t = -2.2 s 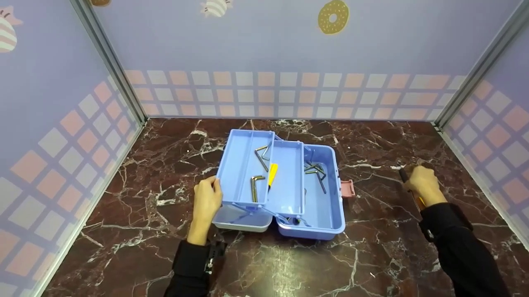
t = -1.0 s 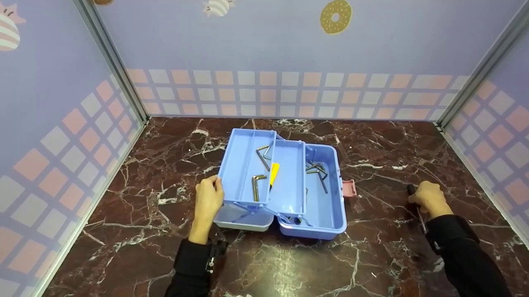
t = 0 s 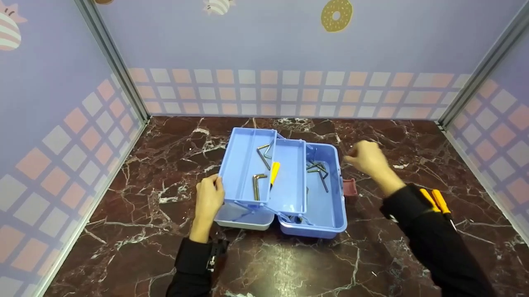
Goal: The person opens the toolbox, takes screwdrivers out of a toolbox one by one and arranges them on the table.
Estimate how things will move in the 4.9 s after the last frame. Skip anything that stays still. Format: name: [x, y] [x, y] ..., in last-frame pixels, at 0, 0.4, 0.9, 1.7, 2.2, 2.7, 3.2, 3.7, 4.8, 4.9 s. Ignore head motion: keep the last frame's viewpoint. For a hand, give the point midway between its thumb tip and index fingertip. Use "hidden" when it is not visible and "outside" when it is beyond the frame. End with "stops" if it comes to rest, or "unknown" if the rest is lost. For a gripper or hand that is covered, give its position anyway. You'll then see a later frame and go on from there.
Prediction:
yellow-handled screwdriver: [274, 177] [274, 177] [274, 177] [274, 176] [282, 176] [287, 173] [295, 159] [346, 148] [404, 189] [404, 190]
right hand: [344, 155] [304, 155] [279, 168] [274, 170] [281, 169] [283, 168] [291, 155] [342, 145] [400, 181] [400, 181]

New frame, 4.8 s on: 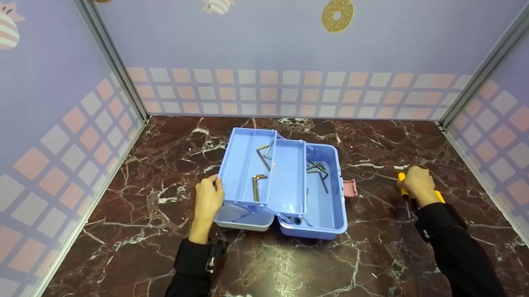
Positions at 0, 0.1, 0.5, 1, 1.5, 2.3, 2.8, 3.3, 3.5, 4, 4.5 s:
right hand: [400, 182] [400, 182] [399, 185] [398, 188] [398, 188] [376, 178] [341, 198] [335, 202] stops

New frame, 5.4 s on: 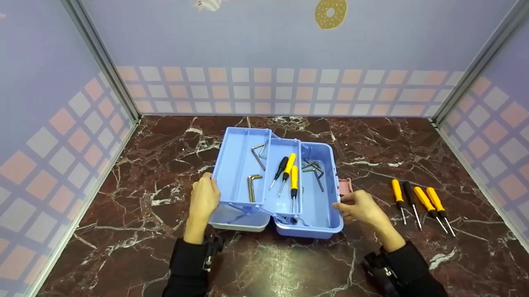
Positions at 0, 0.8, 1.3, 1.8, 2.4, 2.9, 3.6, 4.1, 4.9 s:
yellow-handled screwdriver: [287, 171] [287, 171] [286, 172] [286, 173] [288, 173] [286, 164] [301, 138] [344, 142] [382, 185]
right hand: [332, 201] [296, 168] [287, 158] [287, 154] [285, 156] [283, 152] [298, 132] [340, 135] [380, 175]

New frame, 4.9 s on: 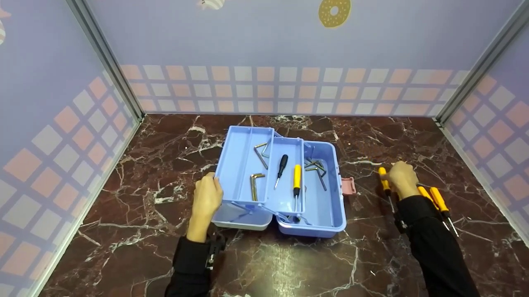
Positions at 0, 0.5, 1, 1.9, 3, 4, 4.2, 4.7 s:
yellow-handled screwdriver: [385, 185] [391, 192] stops
small black-handled screwdriver: [282, 169] [282, 169] [282, 169] [282, 169] [281, 171] [289, 152] [301, 151] [342, 152]

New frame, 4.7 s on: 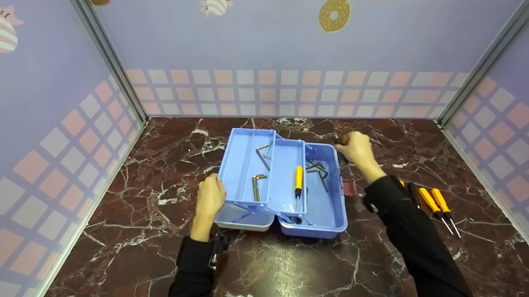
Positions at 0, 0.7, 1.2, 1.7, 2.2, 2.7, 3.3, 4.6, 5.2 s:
small black-handled screwdriver: [343, 153] [378, 181] [378, 185] [379, 188] stops
yellow-handled screwdriver: [298, 185] [298, 185] [298, 185] [298, 185] [298, 185] [298, 185] [298, 188] [287, 184] [307, 159]
right hand: [336, 144] [372, 169] [376, 175] [376, 173] [348, 163] [307, 164] [292, 169] [281, 173] [301, 153]

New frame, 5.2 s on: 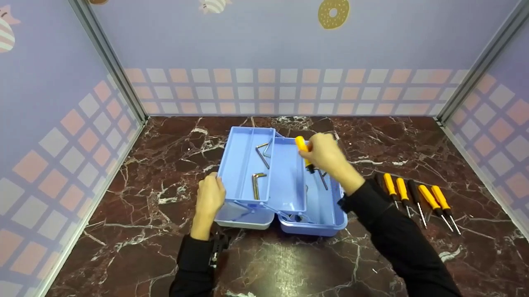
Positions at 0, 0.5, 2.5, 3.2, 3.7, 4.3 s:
yellow-handled screwdriver: [307, 157] [349, 154] hidden [371, 188] stops
right hand: [301, 151] [345, 148] unknown

